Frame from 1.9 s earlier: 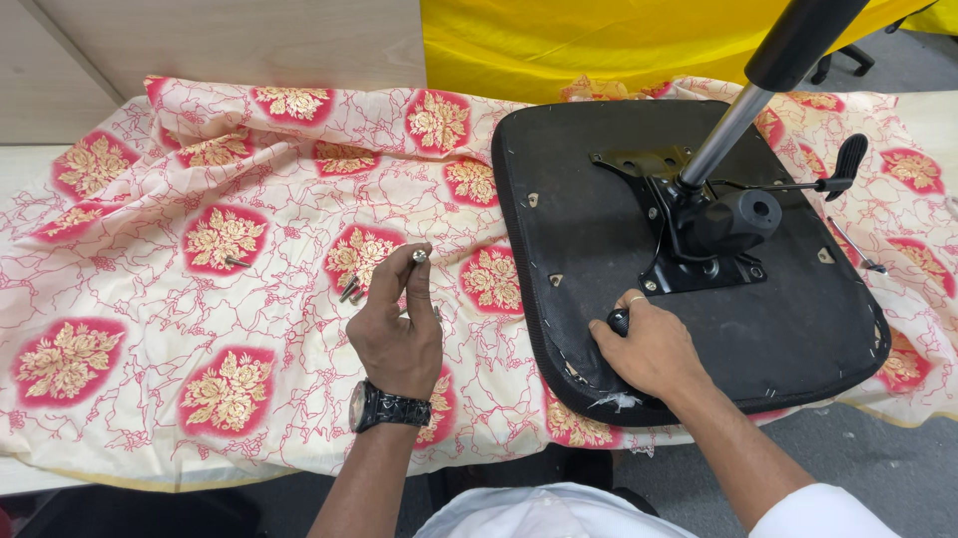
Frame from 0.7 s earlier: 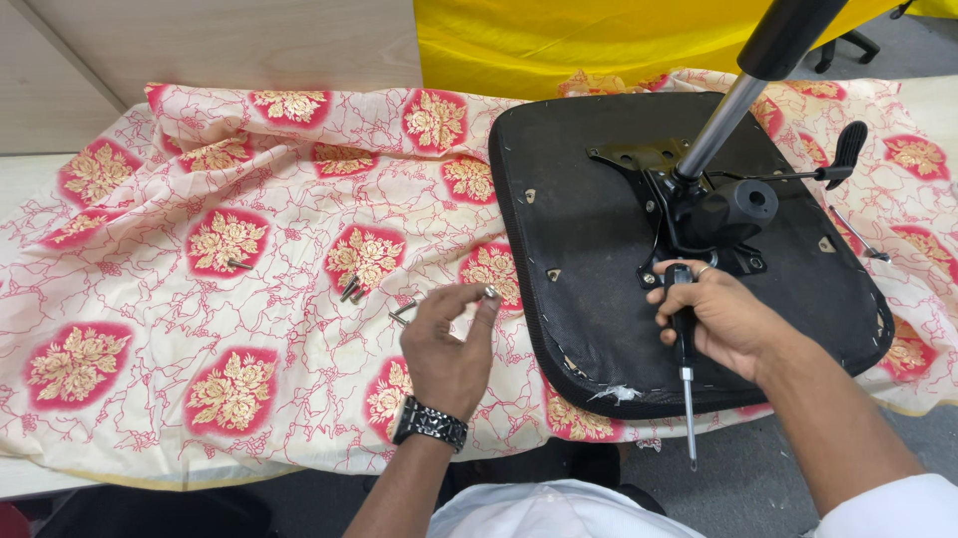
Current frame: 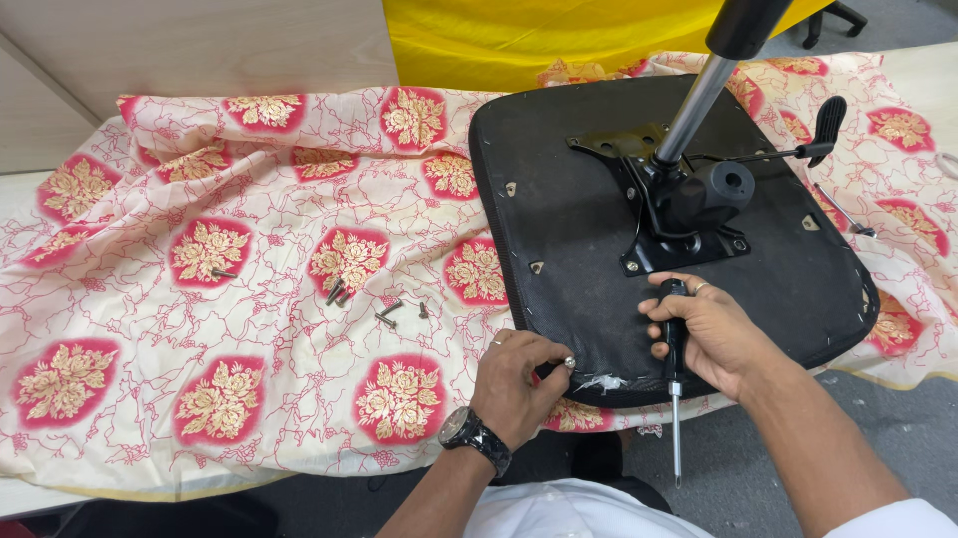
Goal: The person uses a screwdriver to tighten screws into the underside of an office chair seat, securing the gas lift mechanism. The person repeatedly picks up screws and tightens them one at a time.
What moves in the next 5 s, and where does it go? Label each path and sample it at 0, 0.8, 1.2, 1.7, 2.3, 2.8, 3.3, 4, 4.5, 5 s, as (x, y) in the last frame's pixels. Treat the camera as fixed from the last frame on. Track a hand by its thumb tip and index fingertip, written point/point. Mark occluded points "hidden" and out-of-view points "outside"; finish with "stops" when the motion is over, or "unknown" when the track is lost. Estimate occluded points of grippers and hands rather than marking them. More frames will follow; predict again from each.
black-handled screwdriver: (674, 363) (580, 397) (585, 385) (581, 396) (586, 404) (592, 400) (603, 401) (635, 381) (633, 374) (617, 326)
silver-headed screw: (569, 362) (536, 345) (534, 346) (532, 345) (557, 350) (554, 353) (565, 355) stops
left hand: (561, 367)/(566, 357) (537, 353)/(536, 343) (537, 353)/(536, 343) (535, 351)/(532, 339) (558, 357)/(555, 350) (553, 359)/(553, 349) (555, 363)/(558, 353) (560, 368)/(559, 356) (560, 366)/(555, 356) (567, 363)/(560, 356)
right hand: (653, 309)/(651, 278) (556, 393)/(557, 359) (562, 382)/(569, 378) (564, 393)/(568, 375) (565, 392)/(566, 377) (564, 389)/(566, 378) (575, 391)/(574, 383) (603, 335)/(619, 296) (617, 327)/(627, 294) (615, 302)/(646, 253)

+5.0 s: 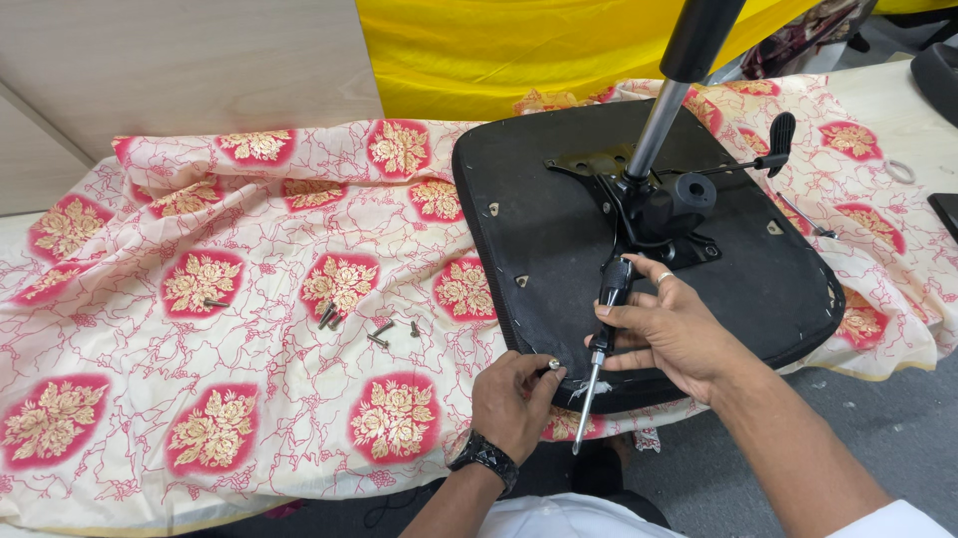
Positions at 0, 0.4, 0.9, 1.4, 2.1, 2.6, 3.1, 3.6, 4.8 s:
black-handled screwdriver: (603, 332) (600, 296) (593, 277) (588, 279) (589, 280) (592, 282) (584, 289) (587, 288) (600, 289)
right hand: (599, 308)/(625, 262) (595, 278)/(631, 229) (583, 278)/(621, 214) (576, 280)/(612, 215) (577, 284)/(609, 221) (580, 284)/(614, 225) (566, 298)/(606, 243) (580, 282)/(602, 214) (588, 290)/(599, 218)

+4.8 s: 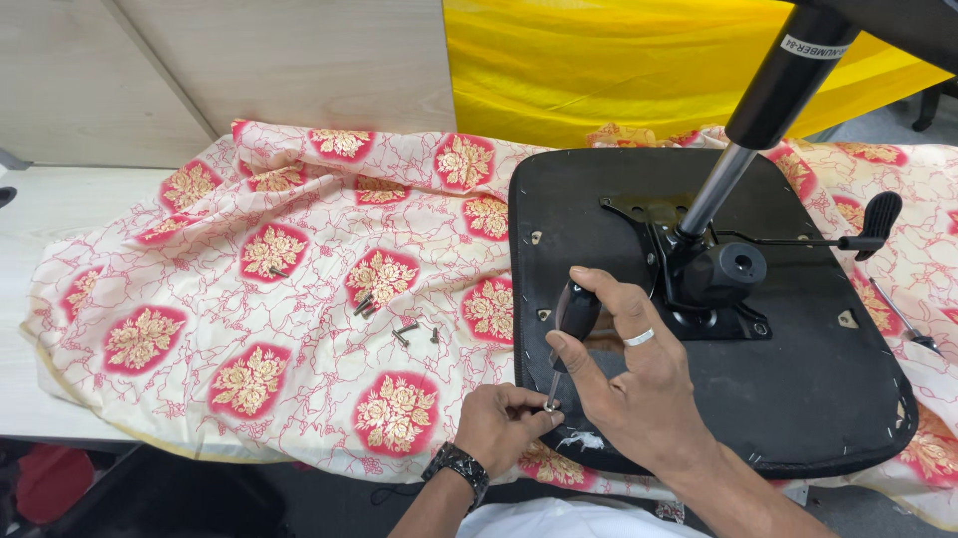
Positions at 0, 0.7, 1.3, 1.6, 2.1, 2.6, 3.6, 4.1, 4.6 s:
black-handled screwdriver: (567, 341) (575, 339) (574, 348) (578, 349) (574, 364) (582, 372) (560, 371) (567, 367) (578, 364)
right hand: (557, 338)/(580, 270) (567, 331)/(580, 268) (561, 336)/(576, 278) (567, 342)/(580, 284) (560, 368)/(563, 290) (568, 366)/(576, 297) (536, 365)/(565, 300) (549, 352)/(580, 300) (574, 362)/(611, 296)

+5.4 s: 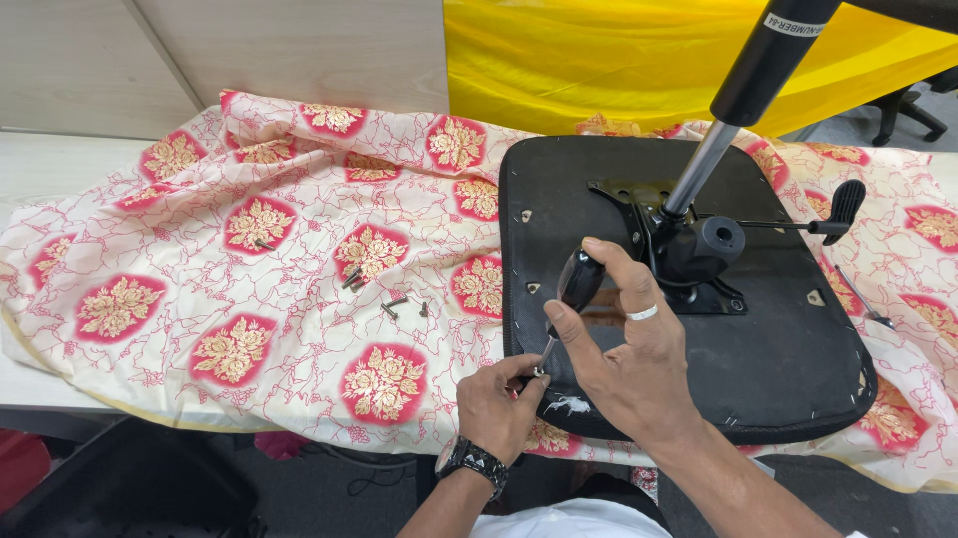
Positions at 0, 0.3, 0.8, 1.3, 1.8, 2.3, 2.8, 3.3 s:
right hand: (553, 313)/(586, 245) (553, 311)/(580, 242) (556, 306)/(583, 246) (548, 304)/(577, 236) (546, 288)/(581, 236) (553, 271)/(581, 236) (550, 283)/(577, 239) (554, 287)/(579, 241)

